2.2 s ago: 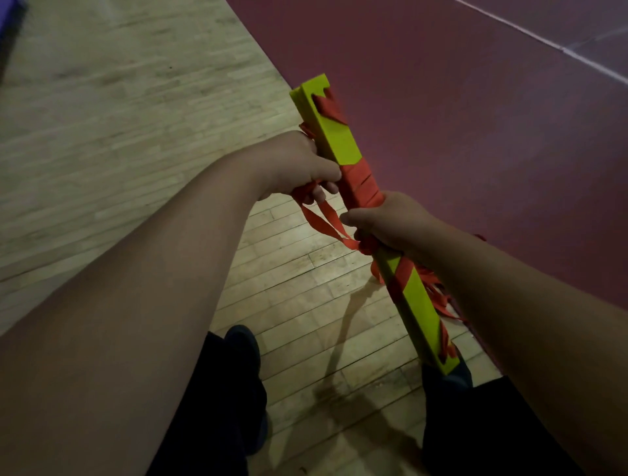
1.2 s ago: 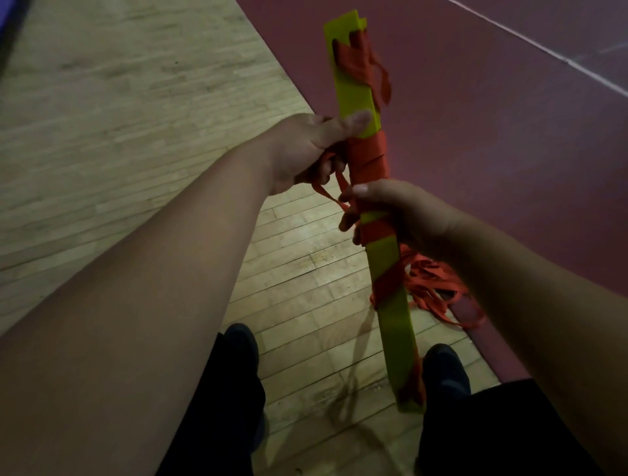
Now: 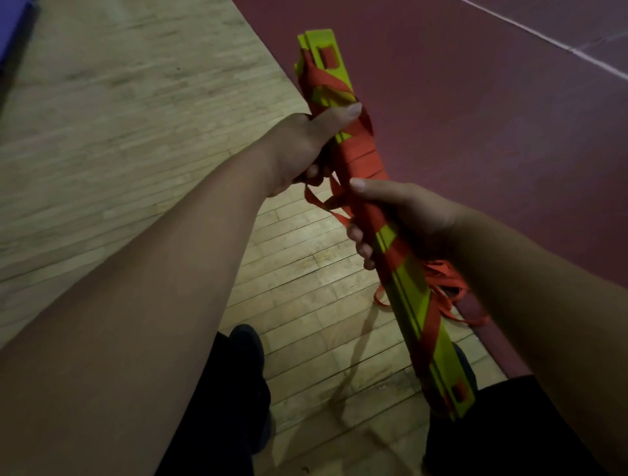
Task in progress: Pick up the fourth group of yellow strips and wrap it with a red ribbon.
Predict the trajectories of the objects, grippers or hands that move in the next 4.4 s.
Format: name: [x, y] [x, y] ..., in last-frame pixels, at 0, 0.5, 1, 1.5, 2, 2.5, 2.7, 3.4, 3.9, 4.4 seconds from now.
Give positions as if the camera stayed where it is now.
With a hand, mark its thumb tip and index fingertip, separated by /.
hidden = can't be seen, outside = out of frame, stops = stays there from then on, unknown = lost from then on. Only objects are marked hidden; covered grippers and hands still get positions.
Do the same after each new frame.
bundle of yellow strips: [380, 224] [381, 225] [378, 221] [392, 227] [376, 215] [385, 223] [382, 215] [387, 236] [388, 246] [384, 242]
red ribbon: [329, 201] [335, 219] [330, 197] [332, 208] [335, 218] [329, 200] [326, 207] [335, 208] [327, 232] [330, 201]
left hand: [358, 108]/[338, 156] [356, 132]/[343, 170] [350, 108]/[341, 149] [344, 135]/[332, 159] [343, 141]/[337, 166] [342, 111]/[332, 139] [334, 108]/[327, 158] [357, 118]/[342, 164] [350, 151]/[332, 178] [346, 129]/[337, 144]
right hand: [349, 192]/[333, 214] [339, 211]/[358, 208] [347, 192]/[338, 205] [348, 201]/[360, 203] [338, 216]/[366, 197] [364, 168]/[339, 220] [351, 177]/[352, 211] [350, 195]/[341, 222] [336, 215]/[361, 213] [351, 191]/[337, 227]

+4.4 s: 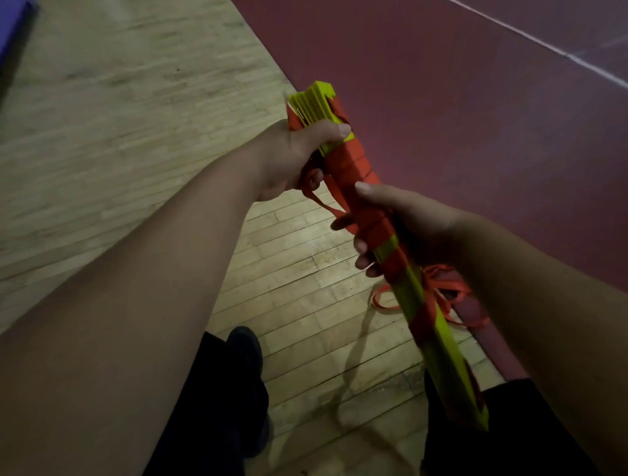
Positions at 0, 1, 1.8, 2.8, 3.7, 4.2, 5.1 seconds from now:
bundle of yellow strips: [385, 245] [378, 251] [381, 236] [394, 254] [382, 262] [391, 266] [373, 248]
red ribbon: [331, 204] [330, 199] [324, 218] [327, 216] [312, 207] [317, 225] [317, 216]
left hand: [347, 132]/[338, 147] [344, 120]/[332, 150] [345, 124]/[327, 171] [353, 148]/[332, 174] [344, 131]/[324, 156] [348, 152]/[326, 176] [351, 131]/[329, 165]
right hand: [352, 194]/[337, 230] [336, 214]/[340, 213] [331, 226]/[354, 207] [340, 228]/[357, 217] [335, 215]/[329, 213] [334, 219]/[354, 209] [337, 206]/[357, 199]

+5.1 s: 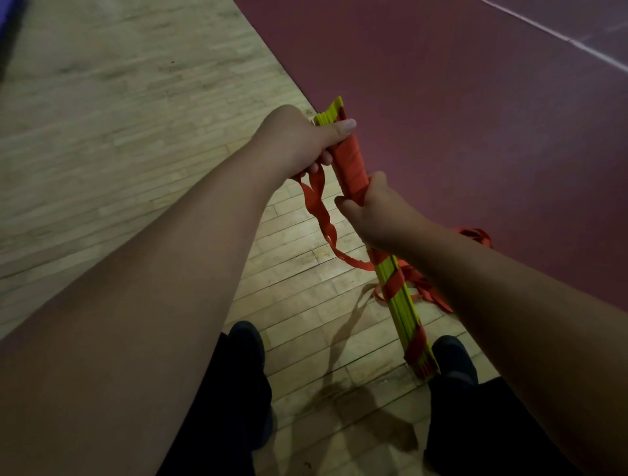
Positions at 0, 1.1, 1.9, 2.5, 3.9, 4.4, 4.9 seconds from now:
bundle of yellow strips: [375, 240] [383, 249] [377, 258] [386, 268] [391, 239] [395, 238] [392, 232]
red ribbon: [317, 208] [311, 219] [302, 226] [303, 235] [315, 223] [318, 221] [317, 217]
left hand: [350, 119]/[328, 156] [330, 117]/[328, 104] [296, 129]/[295, 146] [311, 136]/[297, 162] [293, 168]/[307, 140] [291, 162]/[298, 151] [293, 149]/[298, 150]
right hand: [337, 198]/[357, 190] [332, 201]/[340, 209] [321, 217]/[331, 201] [332, 228]/[341, 208] [345, 189]/[352, 202] [346, 194]/[353, 201] [345, 210]/[355, 208]

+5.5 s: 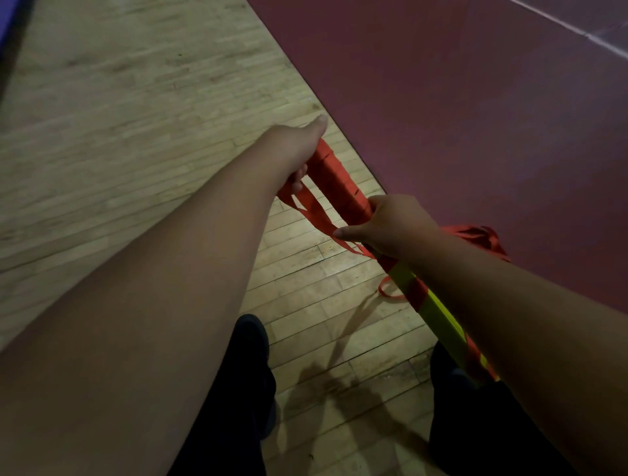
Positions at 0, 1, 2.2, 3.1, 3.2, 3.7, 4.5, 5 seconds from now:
bundle of yellow strips: [391, 255] [380, 234] [371, 205] [367, 203] [364, 189] [368, 182] [375, 178] [405, 231]
red ribbon: [316, 214] [305, 208] [322, 204] [329, 207] [331, 199] [329, 214] [336, 216] [358, 246]
left hand: [324, 116]/[312, 156] [297, 53]/[291, 110] [310, 79]/[314, 121] [320, 105]/[318, 140] [314, 93]/[318, 127] [327, 103]/[330, 156] [374, 126]/[363, 167] [428, 216]/[383, 237]
right hand: [333, 232]/[357, 216] [339, 193]/[341, 215] [343, 187]/[341, 202] [343, 163]/[348, 190] [358, 157]/[342, 193] [354, 176]/[365, 196] [396, 110]/[371, 149] [415, 123]/[415, 153]

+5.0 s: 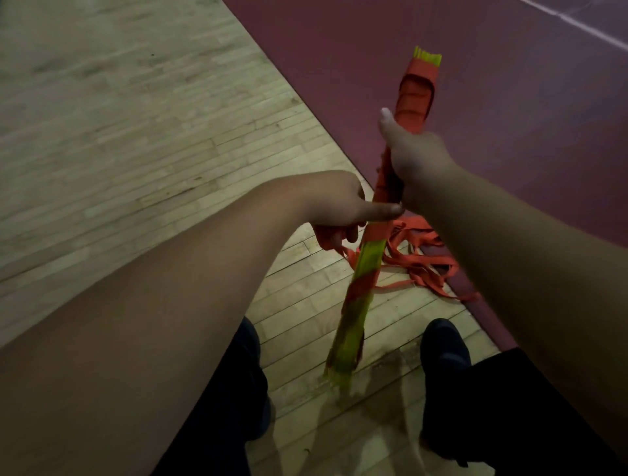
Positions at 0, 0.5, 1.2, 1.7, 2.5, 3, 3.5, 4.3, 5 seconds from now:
bundle of yellow strips: [380, 221] [373, 194] [367, 211] [332, 125] [337, 143] [312, 123] [378, 178] [379, 195] [397, 206]
red ribbon: [334, 238] [325, 225] [342, 236] [314, 162] [321, 198] [313, 182] [330, 218] [337, 218] [350, 200]
left hand: [400, 204]/[358, 228] [374, 191]/[352, 204] [383, 210]/[354, 212] [312, 89]/[296, 114] [318, 134]/[320, 151] [321, 115]/[312, 143] [372, 183]/[369, 182] [334, 215]/[353, 199] [328, 198]/[334, 197]
right hand: [382, 110]/[386, 141] [377, 101]/[376, 115] [375, 117]/[378, 129] [346, 140]/[321, 183] [339, 175]/[348, 159] [326, 156]/[337, 135] [379, 84]/[371, 100] [364, 141]/[379, 132] [390, 137]/[410, 127]

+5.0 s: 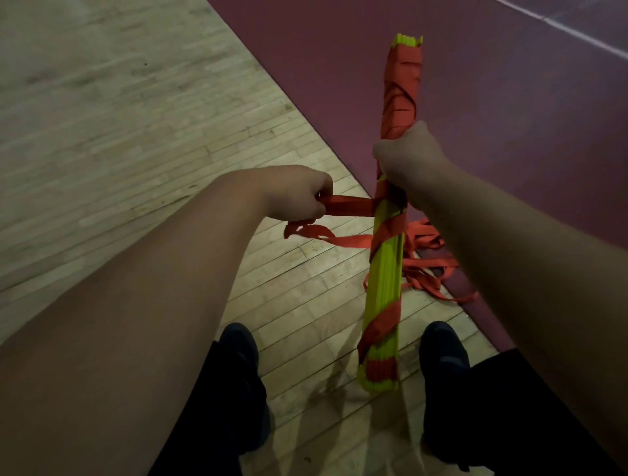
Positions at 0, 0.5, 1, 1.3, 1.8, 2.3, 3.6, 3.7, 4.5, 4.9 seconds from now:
bundle of yellow strips: [391, 211] [386, 218] [360, 224] [366, 238] [361, 236] [368, 222] [368, 223] [368, 223] [375, 225] [360, 223]
red ribbon: [343, 206] [325, 188] [295, 141] [290, 173] [389, 249] [402, 246] [344, 228] [341, 228] [312, 240] [307, 248]
left hand: [322, 205]/[328, 204] [283, 193]/[295, 178] [204, 42]/[239, 75] [218, 126]/[222, 119] [335, 238]/[359, 210] [350, 213]/[362, 205] [352, 208]/[354, 200] [349, 208]/[352, 202] [347, 193]/[352, 204] [385, 207]/[347, 216]
right hand: [382, 144]/[401, 133] [382, 147]/[397, 142] [351, 152]/[356, 154] [345, 164]/[354, 164] [346, 141]/[349, 145] [364, 119]/[363, 127] [367, 129]/[364, 135] [368, 129]/[366, 136] [364, 139]/[362, 145] [357, 134]/[360, 149]

